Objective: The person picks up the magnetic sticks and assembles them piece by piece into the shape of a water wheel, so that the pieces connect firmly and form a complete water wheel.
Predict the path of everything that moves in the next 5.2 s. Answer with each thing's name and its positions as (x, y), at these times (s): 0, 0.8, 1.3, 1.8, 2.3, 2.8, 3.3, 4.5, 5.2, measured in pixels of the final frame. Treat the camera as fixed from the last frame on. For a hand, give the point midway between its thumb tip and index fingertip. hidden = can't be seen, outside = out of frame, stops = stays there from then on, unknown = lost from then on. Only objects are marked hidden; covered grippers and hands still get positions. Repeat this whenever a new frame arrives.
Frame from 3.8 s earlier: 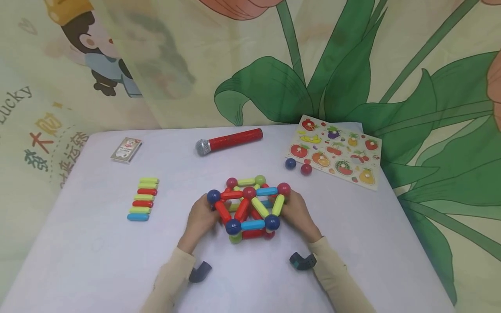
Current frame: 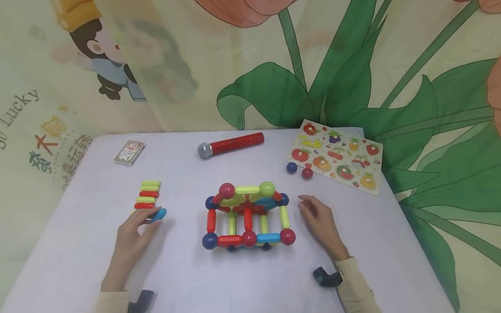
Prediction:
blue magnetic stick: (157, 216) (244, 229) (245, 234) stops
yellow-green magnetic stick: (142, 212) (142, 212) (142, 212) (141, 213) (158, 210) (207, 202) (224, 211) (230, 208) (230, 208)
red magnetic ball: (307, 173) (307, 173) (307, 173) (307, 173) (307, 173) (307, 173) (307, 173) (307, 173) (298, 179)
left hand: (158, 218) (242, 232) (183, 212) (136, 213) (160, 209) (205, 203) (219, 206) (139, 210) (144, 212)
right hand: (297, 202) (298, 202) (298, 202) (298, 202) (299, 201) (300, 202) (300, 202) (306, 187) (296, 182)

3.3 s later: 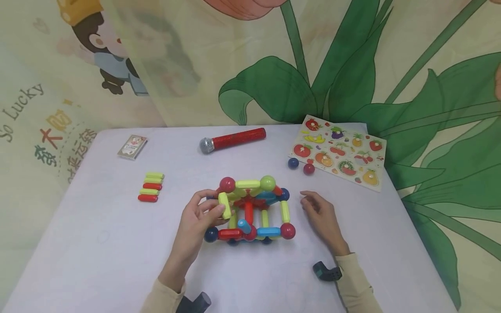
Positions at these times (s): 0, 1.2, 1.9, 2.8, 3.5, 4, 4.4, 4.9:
red magnetic ball: (308, 169) (308, 169) (298, 174) (239, 225) stops
left hand: (220, 200) (141, 204) (146, 206) (210, 195) (230, 200) (205, 194) (138, 196) (142, 200)
right hand: (301, 197) (307, 183) (296, 177) (236, 226) (234, 224) (272, 214) (311, 198) (312, 196)

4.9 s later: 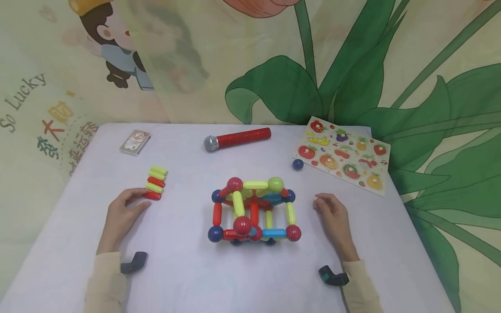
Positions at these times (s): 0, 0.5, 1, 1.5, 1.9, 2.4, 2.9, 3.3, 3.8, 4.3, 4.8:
red magnetic stick: (152, 196) (153, 198) (182, 196) (253, 197) (272, 204) (268, 227) stops
yellow-green magnetic stick: (154, 188) (154, 188) (154, 188) (154, 188) (154, 188) (154, 188) (156, 187) (161, 190) (184, 177) (256, 191) (284, 200)
left hand: (144, 197) (150, 198) (180, 198) (247, 200) (222, 194) (147, 184) (146, 186) (154, 194) (176, 181) (246, 194) (188, 178)
right hand: (316, 199) (316, 199) (315, 198) (276, 197) (274, 204) (269, 225) (277, 220) (299, 207) (294, 197) (263, 192) (292, 186)

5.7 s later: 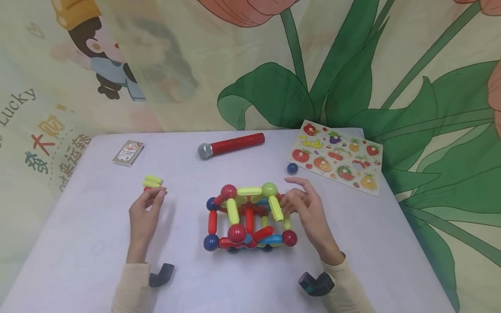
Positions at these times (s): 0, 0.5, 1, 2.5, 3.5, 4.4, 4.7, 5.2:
red magnetic stick: (151, 191) (151, 191) (151, 191) (151, 191) (153, 190) (158, 199) (185, 214) (218, 233)
dark blue magnetic ball: (292, 169) (291, 169) (291, 181) (278, 228) (274, 230) stops
left hand: (163, 191) (213, 211) (227, 211) (224, 213) (153, 192) (158, 200) (185, 214) (218, 234)
right hand: (286, 185) (287, 170) (287, 182) (280, 224) (316, 192) stops

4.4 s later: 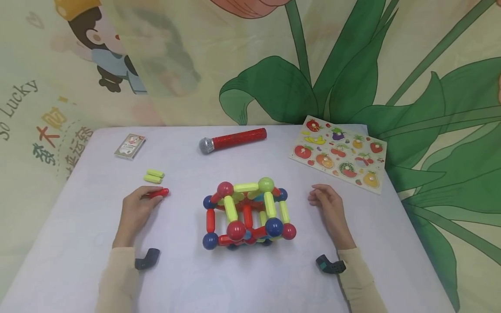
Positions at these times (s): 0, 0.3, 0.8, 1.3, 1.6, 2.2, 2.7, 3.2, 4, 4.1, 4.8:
red magnetic stick: (159, 193) (185, 209) (218, 229) (218, 234) stops
yellow-green magnetic stick: (152, 179) (152, 179) (152, 179) (152, 179) (152, 179) (152, 181) (184, 178) (259, 221) (255, 227) (255, 227) (252, 230)
left hand: (159, 194) (185, 209) (218, 229) (221, 235) (206, 224) (150, 182) (184, 182) (258, 225) (252, 233) (252, 235) (192, 187)

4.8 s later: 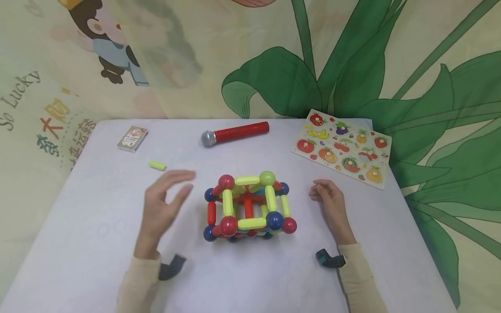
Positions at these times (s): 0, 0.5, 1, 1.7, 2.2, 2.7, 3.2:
yellow-green magnetic stick: (157, 165) (159, 168) (163, 169) (234, 181) (254, 190) (293, 203) (287, 221)
left hand: (193, 181) (156, 168) (164, 169) (233, 184) (256, 192) (257, 212) (261, 225)
right hand: (314, 183) (314, 185) (315, 184) (281, 181) (258, 198) (290, 205) (282, 222)

